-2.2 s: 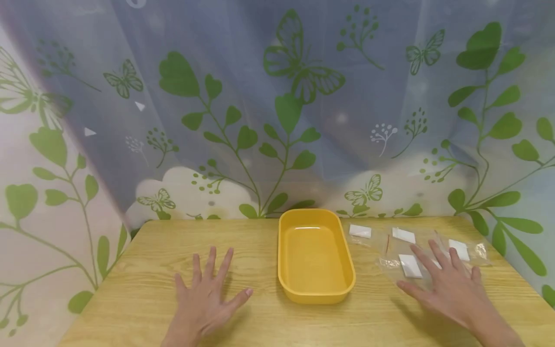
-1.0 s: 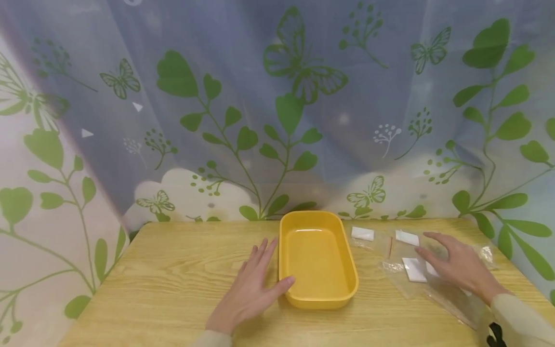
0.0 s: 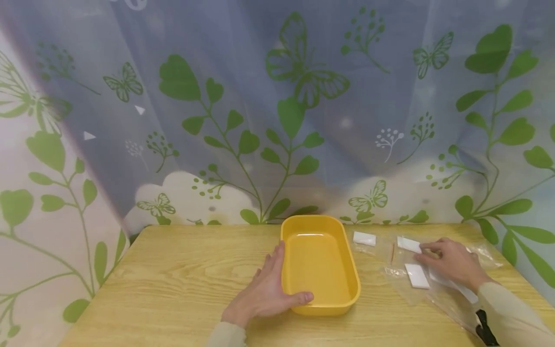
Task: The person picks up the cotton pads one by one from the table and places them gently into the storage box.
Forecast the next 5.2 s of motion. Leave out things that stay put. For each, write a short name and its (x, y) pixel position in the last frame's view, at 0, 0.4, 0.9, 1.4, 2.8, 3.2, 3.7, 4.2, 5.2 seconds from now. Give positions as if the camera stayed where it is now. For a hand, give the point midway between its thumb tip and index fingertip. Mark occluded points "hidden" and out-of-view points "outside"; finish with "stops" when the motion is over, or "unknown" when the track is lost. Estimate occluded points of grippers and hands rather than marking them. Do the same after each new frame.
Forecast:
white cotton pad in clear zip bag: (410, 246) (410, 246) (409, 246) (409, 238) (395, 230) (385, 235) (366, 237) (347, 241) (316, 250)
right hand: (409, 247) (410, 248) (411, 247) (411, 241) (396, 232) (389, 234) (370, 237) (353, 240) (323, 244)

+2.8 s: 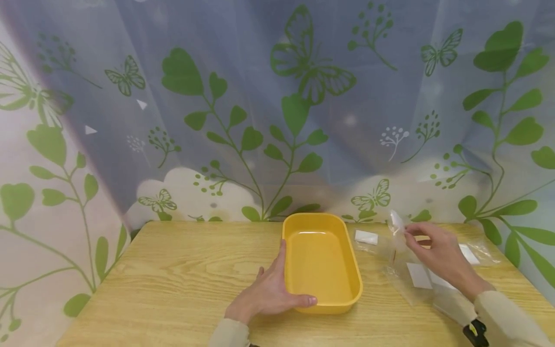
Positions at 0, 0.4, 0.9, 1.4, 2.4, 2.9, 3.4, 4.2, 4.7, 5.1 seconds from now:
white cotton pad in clear zip bag: (398, 229) (388, 234) (369, 236) (350, 240) (318, 249) (313, 257) (317, 271) stops
right hand: (399, 232) (392, 234) (373, 236) (356, 239) (326, 243) (321, 251) (321, 240) (354, 238) (372, 240) (385, 241)

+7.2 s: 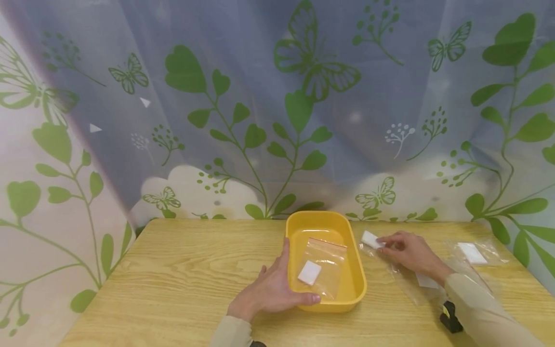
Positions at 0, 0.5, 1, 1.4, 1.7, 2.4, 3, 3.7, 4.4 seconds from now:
white cotton pad in clear zip bag: (373, 242) (373, 246) (376, 243) (377, 243) (375, 240) (365, 238) (349, 239) (326, 245) (319, 259)
right hand: (372, 242) (374, 244) (377, 241) (378, 241) (375, 237) (367, 235) (353, 235) (331, 241) (322, 253)

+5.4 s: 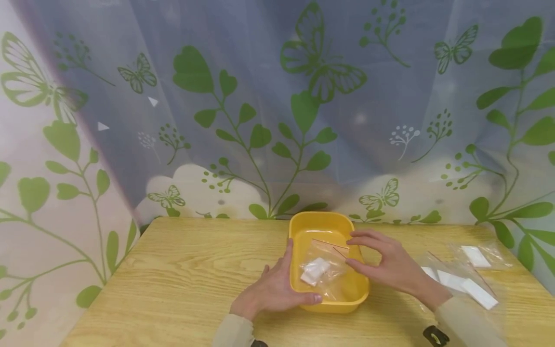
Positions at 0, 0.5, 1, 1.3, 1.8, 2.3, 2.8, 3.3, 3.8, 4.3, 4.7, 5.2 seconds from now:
white cotton pad in clear zip bag: (428, 274) (428, 274) (428, 274) (428, 274) (428, 274) (428, 274) (428, 274) (426, 278) (426, 278) (424, 279) (419, 277) (410, 272)
right hand: (344, 250) (368, 250) (390, 254) (402, 259) (412, 266) (411, 267) (410, 275) (413, 276) (408, 273) (404, 270) (400, 267) (394, 263)

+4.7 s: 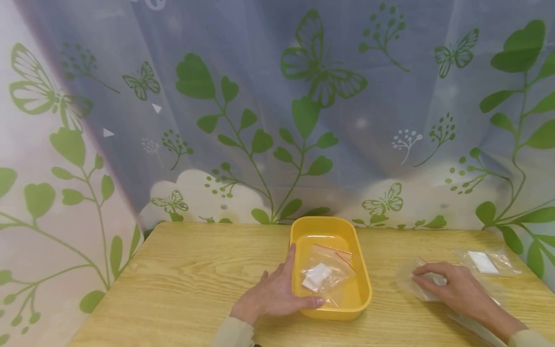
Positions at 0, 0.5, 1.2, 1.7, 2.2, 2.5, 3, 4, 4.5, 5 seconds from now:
white cotton pad in clear zip bag: (420, 282) (409, 275) (397, 267) (395, 261) (385, 254) (379, 251) (363, 251) (331, 253) (326, 263) (328, 272)
right hand: (405, 272) (399, 268) (391, 263) (391, 258) (383, 254) (378, 252) (365, 252) (334, 258) (329, 262) (324, 254)

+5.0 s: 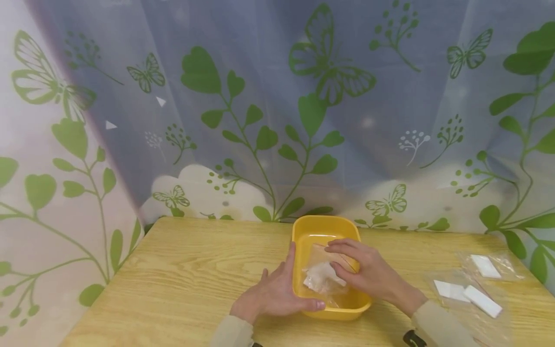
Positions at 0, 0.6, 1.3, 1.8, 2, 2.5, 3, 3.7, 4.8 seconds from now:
right hand: (327, 254) (338, 249) (364, 252) (384, 256) (391, 259) (410, 264) (435, 267) (452, 275) (462, 298)

